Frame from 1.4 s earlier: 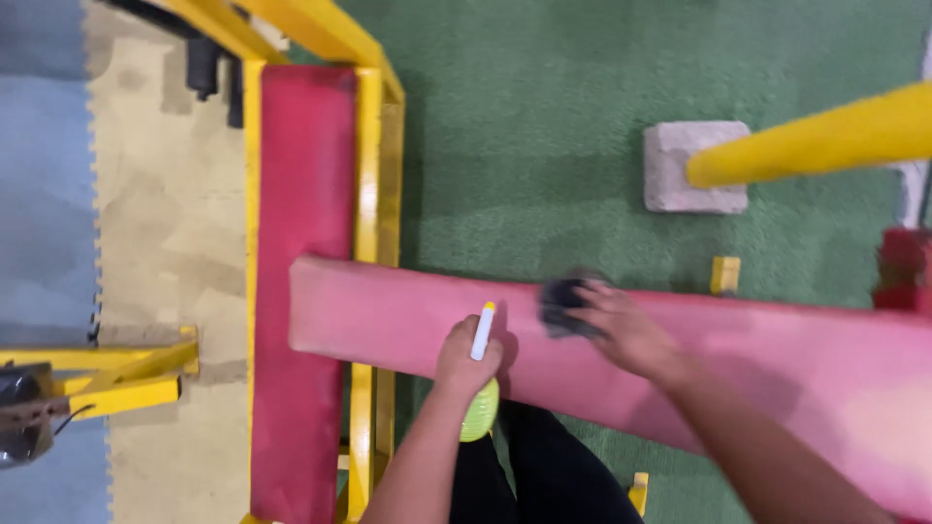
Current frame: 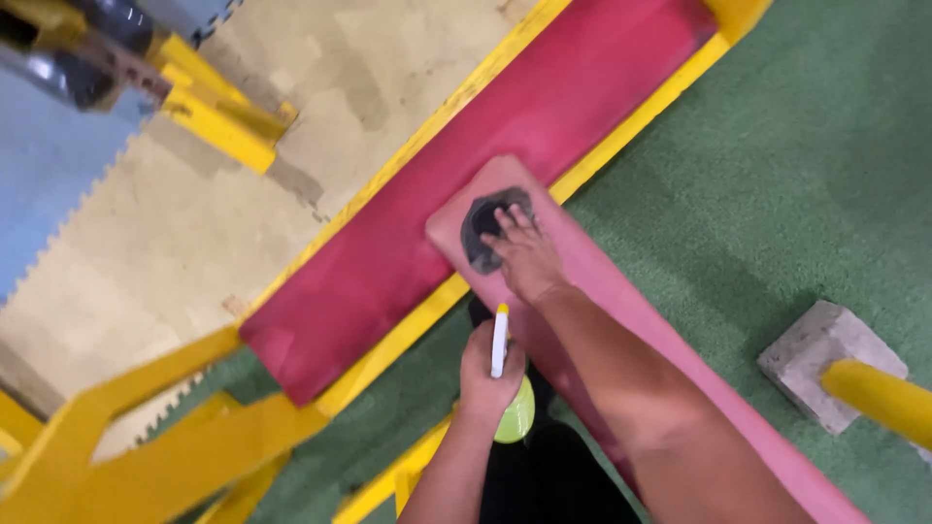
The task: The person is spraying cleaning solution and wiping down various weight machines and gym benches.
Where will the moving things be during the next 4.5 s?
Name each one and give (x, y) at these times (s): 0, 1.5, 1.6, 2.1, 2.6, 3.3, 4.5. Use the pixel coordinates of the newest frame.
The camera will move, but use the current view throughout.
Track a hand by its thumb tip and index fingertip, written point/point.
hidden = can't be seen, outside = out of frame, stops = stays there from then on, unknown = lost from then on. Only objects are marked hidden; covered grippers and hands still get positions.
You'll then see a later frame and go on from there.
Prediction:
green spray bottle with white and yellow nozzle: (507, 381) (462, 354) (458, 356) (476, 361) (468, 364) (489, 345) (523, 308)
dark gray cleaning cloth: (492, 229) (478, 264) (440, 227) (526, 319) (436, 196) (498, 222) (565, 227)
left hand: (513, 342)/(506, 333) (456, 323)/(448, 310) (452, 324)/(444, 311) (475, 328)/(470, 317) (467, 332)/(460, 320) (491, 310)/(485, 299) (539, 267)/(531, 259)
right hand: (507, 262)/(485, 236) (489, 312)/(463, 282) (451, 268)/(429, 245) (541, 364)/(513, 334) (447, 225)/(432, 203) (508, 255)/(488, 226) (577, 266)/(568, 228)

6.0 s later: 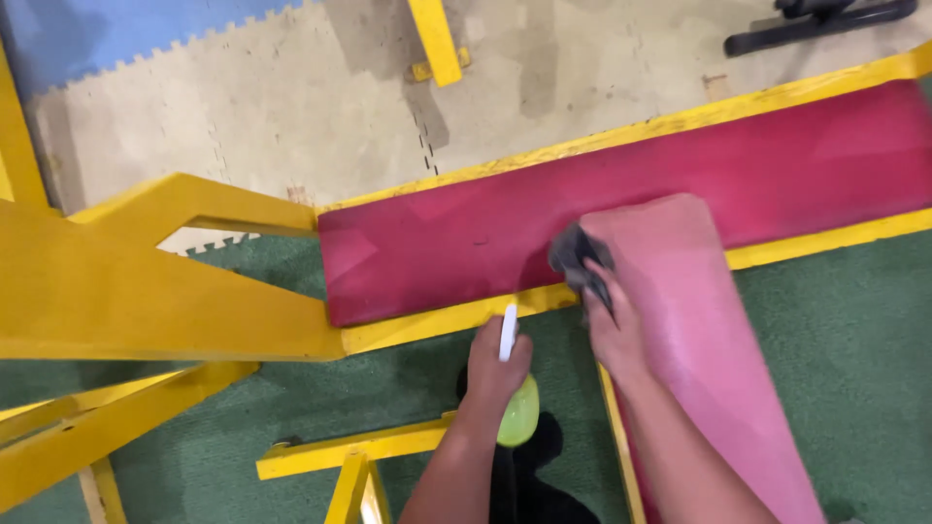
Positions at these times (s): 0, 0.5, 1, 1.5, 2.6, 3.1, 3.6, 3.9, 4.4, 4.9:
green spray bottle with white and yellow nozzle: (514, 380) (440, 353) (433, 367) (402, 353) (368, 383) (351, 388) (381, 405) (364, 415) (441, 404) (391, 412)
dark gray cleaning cloth: (581, 261) (443, 250) (429, 277) (385, 242) (425, 222) (335, 254) (519, 242) (349, 300) (573, 287) (485, 306)
left hand: (520, 339)/(514, 333) (446, 319)/(437, 313) (438, 331)/(430, 321) (404, 318)/(396, 312) (365, 348)/(363, 342) (346, 356)/(342, 353) (377, 371)/(373, 371) (360, 380)/(354, 383) (447, 371)/(439, 364) (390, 378)/(384, 377)
right hand: (589, 296)/(589, 272) (448, 287)/(431, 263) (444, 314)/(428, 288) (395, 271)/(380, 250) (437, 250)/(416, 230) (336, 287)/(329, 274) (509, 275)/(509, 245) (366, 329)/(352, 306) (569, 311)/(572, 280) (474, 335)/(475, 303)

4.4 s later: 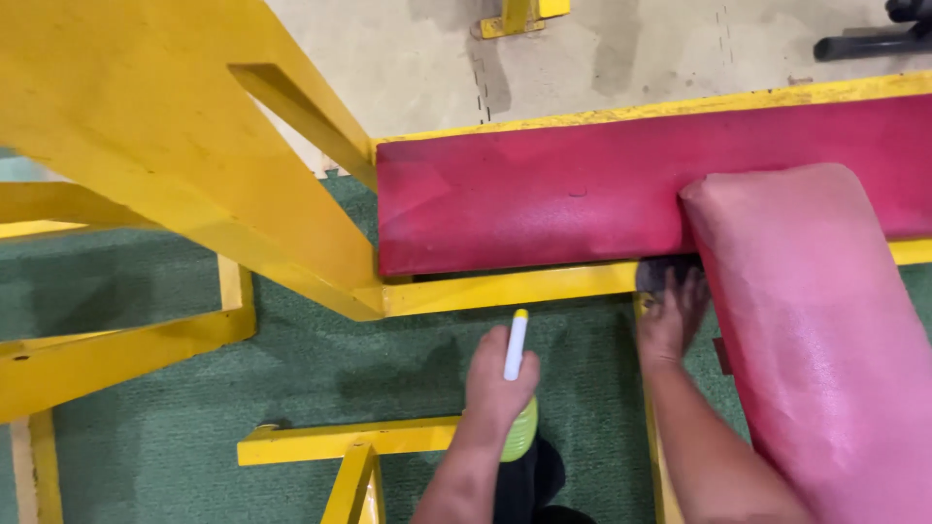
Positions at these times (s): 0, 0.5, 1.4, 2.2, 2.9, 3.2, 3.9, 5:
green spray bottle with white and yellow nozzle: (515, 393) (447, 398) (434, 366) (642, 232) (803, 128) (860, 118) (880, 114) outside
dark gray cleaning cloth: (668, 275) (560, 287) (423, 227) (630, 145) (704, 157) outside (885, 208) outside
left hand: (527, 352)/(515, 344) (449, 355)/(440, 354) (429, 325)/(420, 323) (661, 205)/(650, 191) (846, 138)/(837, 114) (909, 142)/(904, 134) (927, 161)/(907, 156) outside
right hand: (659, 303)/(669, 268) (542, 320)/(548, 283) (429, 269)/(403, 235) (643, 170)/(627, 147) (701, 174)/(692, 159) outside (864, 242)/(860, 209) outside

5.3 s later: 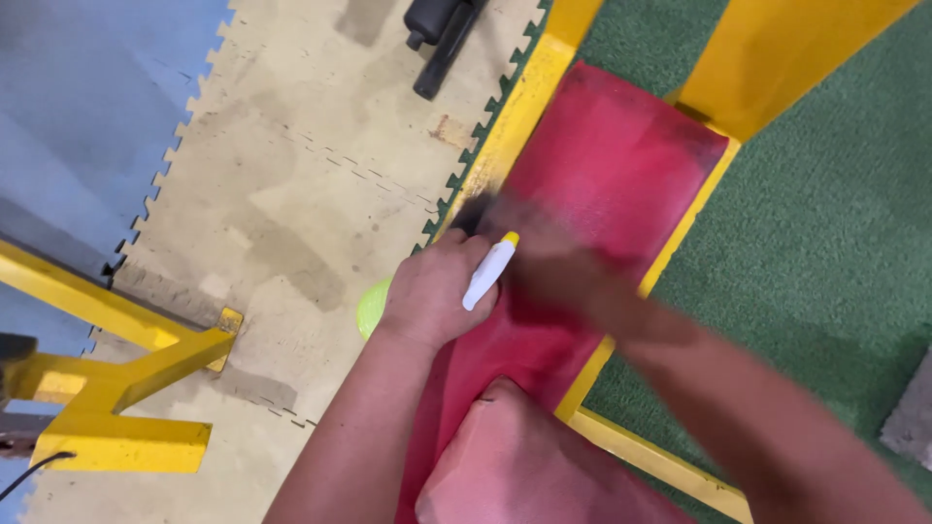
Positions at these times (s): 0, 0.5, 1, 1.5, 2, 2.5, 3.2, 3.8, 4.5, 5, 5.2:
green spray bottle with white and yellow nozzle: (437, 294) (521, 319) (551, 353) (523, 363) (412, 336) outside hidden hidden hidden hidden hidden
dark gray cleaning cloth: (482, 218) (593, 329) (668, 257) (761, 223) (512, 132) (358, 399) outside hidden hidden hidden hidden
left hand: (486, 274)/(482, 265) (584, 315)/(578, 295) (624, 343)/(615, 326) (588, 358)/(582, 335) (445, 312)/(438, 294) (338, 491)/(327, 466) unknown
right hand: (490, 249)/(470, 230) (604, 358)/(587, 327) (641, 286)/(649, 274) (752, 263)/(753, 233) (491, 171)/(490, 146) (346, 439)/(338, 441) outside unknown

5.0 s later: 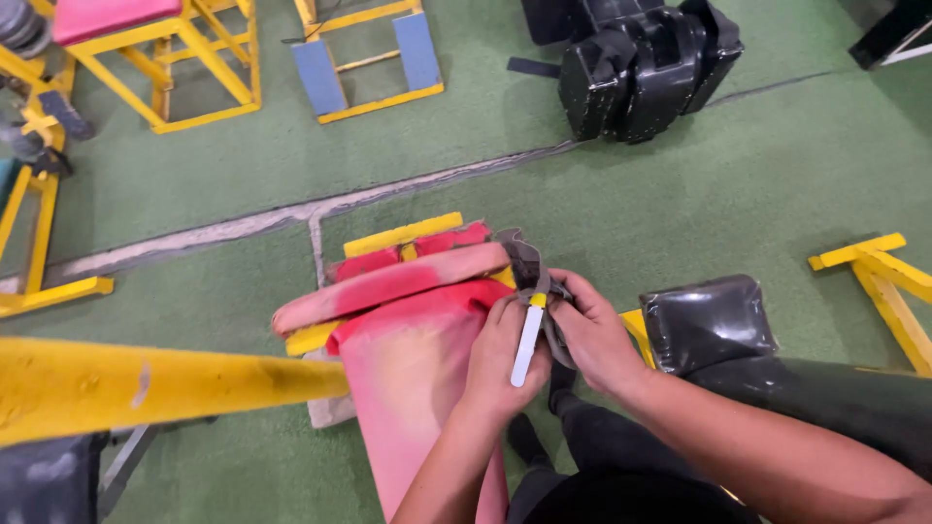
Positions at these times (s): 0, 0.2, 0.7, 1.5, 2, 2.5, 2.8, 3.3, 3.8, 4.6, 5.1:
green spray bottle with white and yellow nozzle: (527, 344) (564, 282) (656, 146) outside outside outside (706, 32) (685, 18) (656, 19) (650, 20) outside
dark gray cleaning cloth: (536, 284) (577, 235) (714, 121) outside outside outside outside outside outside outside outside
left hand: (538, 343)/(534, 299) (569, 279)/(572, 241) (668, 138)/(673, 109) outside outside outside (708, 18)/(696, 8) (690, 3)/outside (662, 6)/(654, 3) (651, 8)/(645, 5) outside
right hand: (549, 300)/(535, 279) (594, 250)/(582, 230) (730, 126)/(720, 116) outside outside outside outside outside (666, 1)/outside (655, 1)/outside outside

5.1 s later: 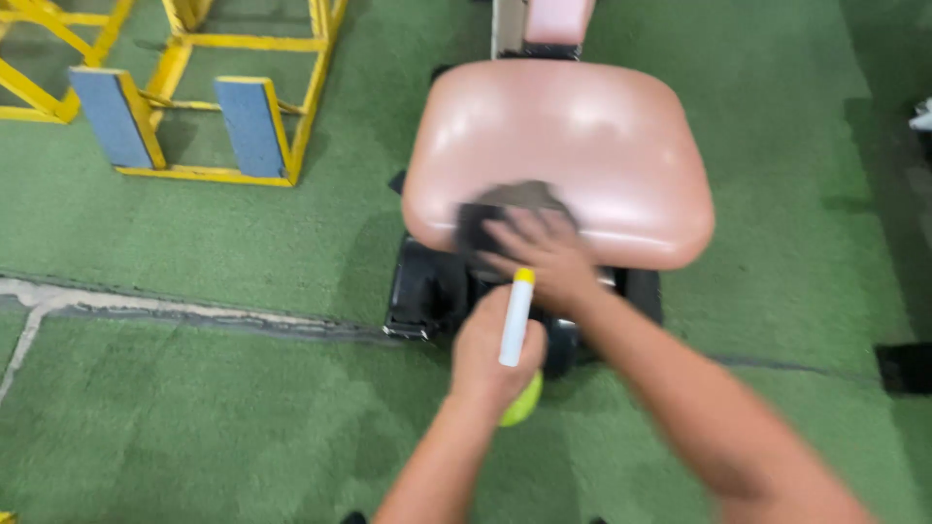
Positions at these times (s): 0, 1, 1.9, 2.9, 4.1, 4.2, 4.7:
green spray bottle with white and yellow nozzle: (517, 346) (498, 313) (357, 186) (358, 155) (406, 140) (410, 137) (415, 141)
dark gray cleaning cloth: (511, 224) (496, 195) (411, 126) (437, 80) (470, 139) (469, 118) (509, 64)
left hand: (530, 322)/(523, 294) (501, 278)/(492, 256) (364, 165)/(364, 158) (372, 135)/(368, 136) (425, 102)/(429, 107) (432, 100)/(431, 110) (435, 105)/(424, 120)
right hand: (514, 278)/(486, 253) (515, 243)/(478, 222) (402, 156)/(409, 149) (420, 98)/(429, 90) (448, 203)/(439, 152) (466, 156)/(455, 126) (493, 76)/(495, 71)

